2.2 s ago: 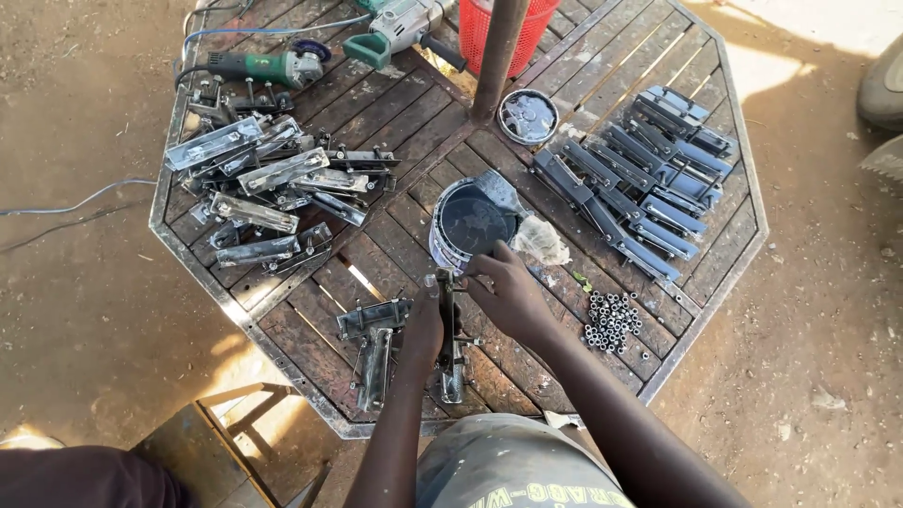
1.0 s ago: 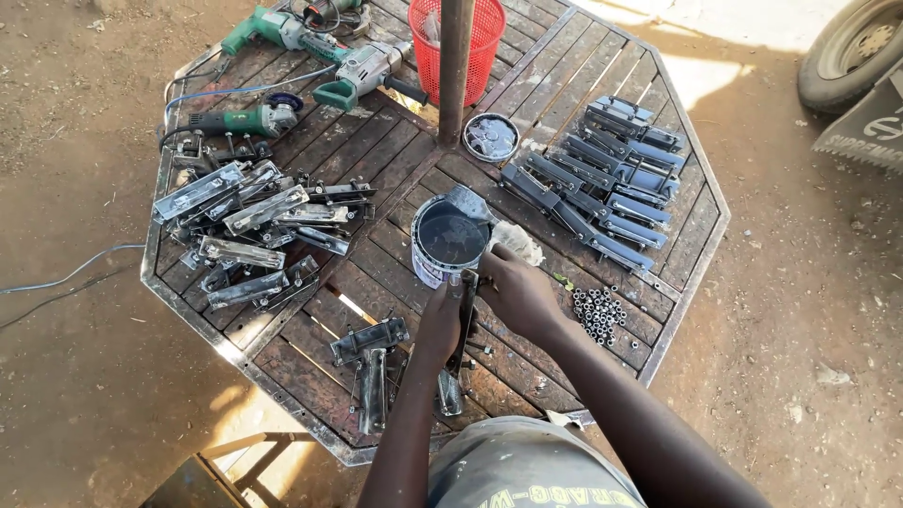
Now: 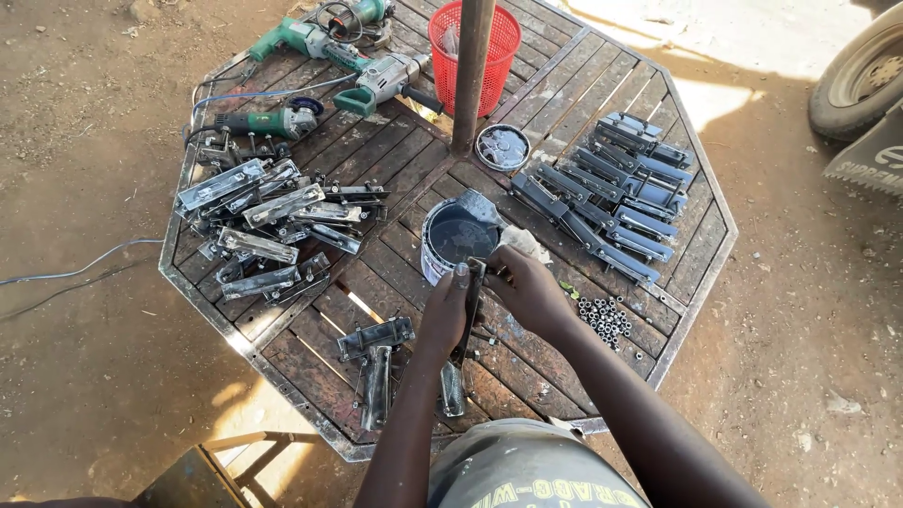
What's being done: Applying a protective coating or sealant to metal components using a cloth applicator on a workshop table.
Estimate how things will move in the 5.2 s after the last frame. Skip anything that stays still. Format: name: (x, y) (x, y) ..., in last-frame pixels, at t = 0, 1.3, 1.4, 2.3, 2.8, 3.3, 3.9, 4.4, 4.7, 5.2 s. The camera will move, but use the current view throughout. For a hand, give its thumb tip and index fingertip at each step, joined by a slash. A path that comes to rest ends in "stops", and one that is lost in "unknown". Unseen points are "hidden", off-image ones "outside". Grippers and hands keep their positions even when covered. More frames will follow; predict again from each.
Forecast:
metal bracket with bolts: (468, 310) (499, 268) (493, 268) (486, 290) (479, 283) stops
left hand: (462, 265)/(467, 274) (493, 221)/(498, 226) (489, 222)/(497, 232) (475, 245)/(491, 276) (465, 235)/(491, 251) (471, 237)/(472, 242) (460, 236)/(477, 242) (464, 234)/(484, 237) (468, 239)/(486, 246) (465, 235)/(486, 238)
right hand: (490, 279)/(491, 267) (519, 243)/(528, 217) (516, 243)/(524, 227) (519, 232)/(505, 230) (498, 233)/(512, 249) (497, 255)/(504, 240) (489, 242)/(493, 239) (492, 247)/(494, 243) (494, 249)/(501, 235) (506, 242)/(503, 245)

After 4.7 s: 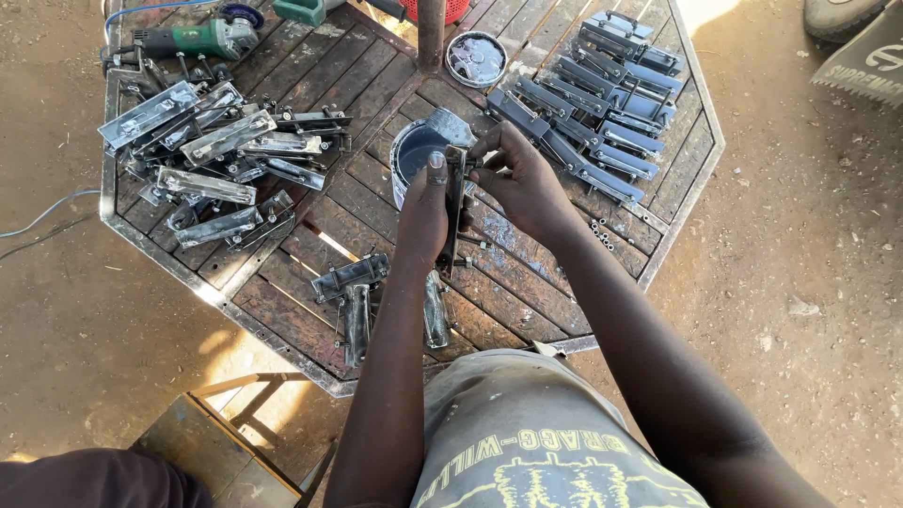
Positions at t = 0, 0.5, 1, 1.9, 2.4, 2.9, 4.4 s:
right hand: (468, 167)/(476, 150) (482, 159)/(479, 163) (471, 166)/(480, 154) (473, 172)/(485, 155) (485, 157)/(484, 158) (477, 159)/(484, 170) (476, 170)/(481, 149)

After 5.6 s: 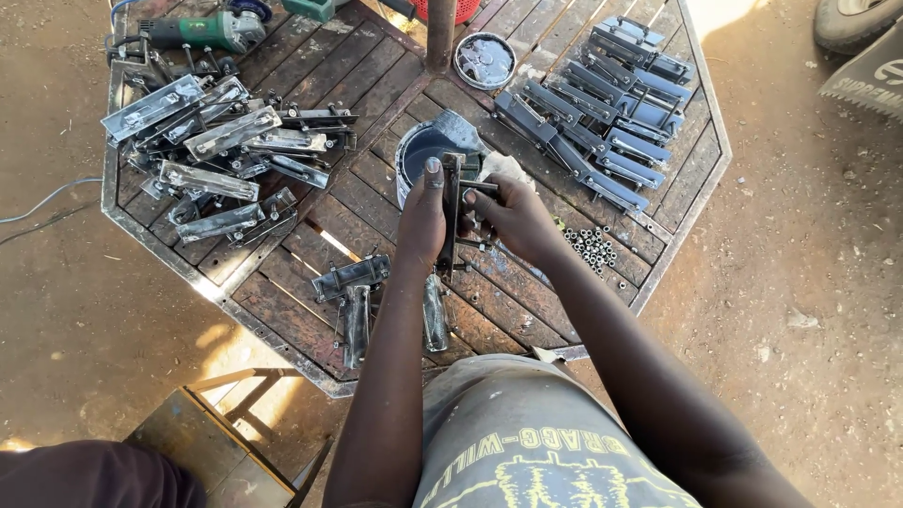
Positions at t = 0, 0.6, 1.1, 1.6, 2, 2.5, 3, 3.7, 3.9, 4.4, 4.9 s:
metal bracket with bolts: (449, 216) (443, 213) (437, 225) (461, 234) (478, 267) (479, 267) (491, 259) (499, 261) (514, 262) (517, 261) (502, 259)
left hand: (433, 163)/(457, 171) (411, 167)/(447, 184) (401, 176)/(424, 200) (422, 198)/(454, 211) (436, 235)/(449, 244) (435, 240)/(437, 246) (456, 238)/(457, 245) (463, 241)/(456, 250) (484, 227)/(466, 244) (495, 217)/(473, 236) (468, 235)/(473, 238)
right hand: (469, 195)/(473, 203) (478, 242)/(482, 233) (481, 238)/(485, 231) (522, 243)/(516, 233) (537, 262)/(529, 265) (533, 261)/(533, 266) (548, 257)/(542, 254) (548, 258)/(545, 254) (547, 266)/(539, 240) (558, 254)/(550, 256) (557, 262)/(545, 243)

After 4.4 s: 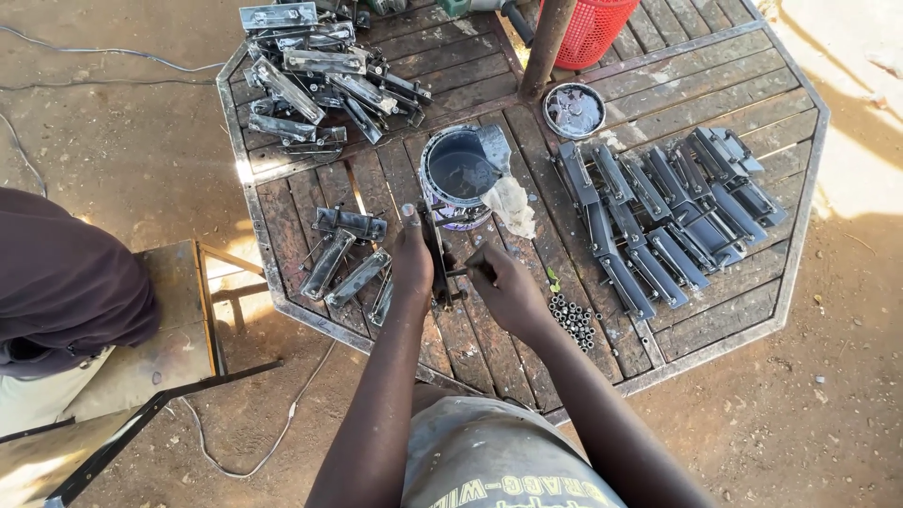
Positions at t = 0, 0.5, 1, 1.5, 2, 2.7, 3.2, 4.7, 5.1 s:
metal bracket with bolts: (436, 255) (436, 253) (436, 254) (433, 255) (440, 255) (438, 255) (424, 252) (424, 248) (408, 245)
left hand: (420, 195)/(422, 219) (409, 209)/(428, 225) (410, 209)/(426, 225) (407, 209)/(423, 225) (412, 208)/(431, 224) (425, 191)/(429, 218) (386, 214)/(430, 224) (392, 211)/(418, 224) (376, 197)/(391, 217)
right hand: (477, 271)/(471, 270) (473, 278)/(472, 255) (474, 271)/(477, 272) (488, 271)/(475, 264) (483, 279)/(485, 263) (499, 255)/(491, 271) (476, 282)/(479, 277) (456, 266)/(442, 262) (447, 254)/(434, 261)

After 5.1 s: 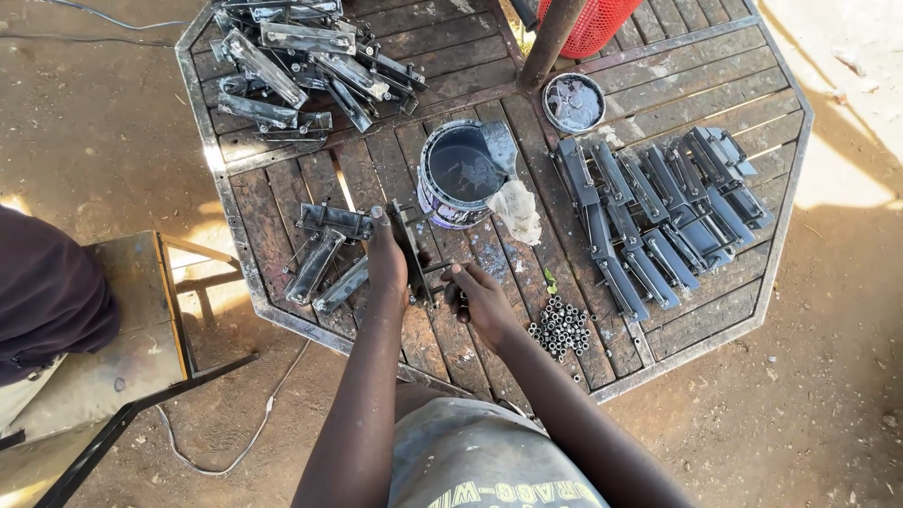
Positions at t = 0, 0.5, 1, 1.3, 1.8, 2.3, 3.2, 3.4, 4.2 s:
metal bracket with bolts: (411, 255) (384, 264) (353, 277) stops
metal bracket with bolts: (336, 222) (336, 222) (332, 221) (333, 223) (352, 181) (430, 243) (434, 250) (448, 248) (415, 231)
left hand: (382, 210)/(393, 225) (394, 236)/(369, 247) (359, 218)/(356, 211) (358, 225)/(355, 208) (374, 180)/(352, 179) (433, 210)/(431, 220) (428, 188)/(417, 218) (434, 196)/(455, 215) (442, 199)/(423, 198)
right hand: (456, 269)/(442, 276) (429, 308)/(440, 303) (430, 305)/(439, 294) (456, 306)/(465, 303) (458, 305)/(461, 303) (556, 309)/(568, 304) (428, 269)/(445, 260) (451, 262)/(455, 255) (426, 266)/(426, 269)

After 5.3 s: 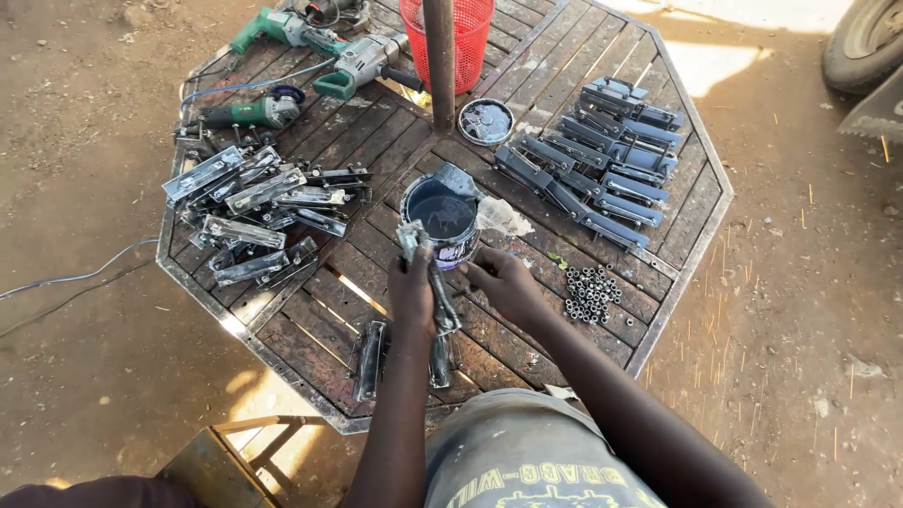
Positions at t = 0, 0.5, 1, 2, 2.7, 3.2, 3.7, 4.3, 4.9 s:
metal bracket with bolts: (429, 277) (435, 277) (435, 272) (489, 288) (493, 272) (493, 277) (481, 285) stops
left hand: (434, 239)/(426, 257) (431, 235)/(421, 252) (420, 237)/(413, 253) (479, 249)/(470, 271) (486, 231)/(474, 249) (484, 236)/(475, 256) (467, 249)/(461, 266) (467, 251)/(457, 268) (469, 252)/(450, 266)
right hand: (467, 269)/(468, 279) (471, 287)/(474, 297) (478, 288)/(467, 277) (533, 286)/(528, 292) (534, 265)/(534, 277) (533, 282)/(517, 267) (530, 277)/(526, 280) (525, 278)/(520, 282) (524, 271)/(523, 284)

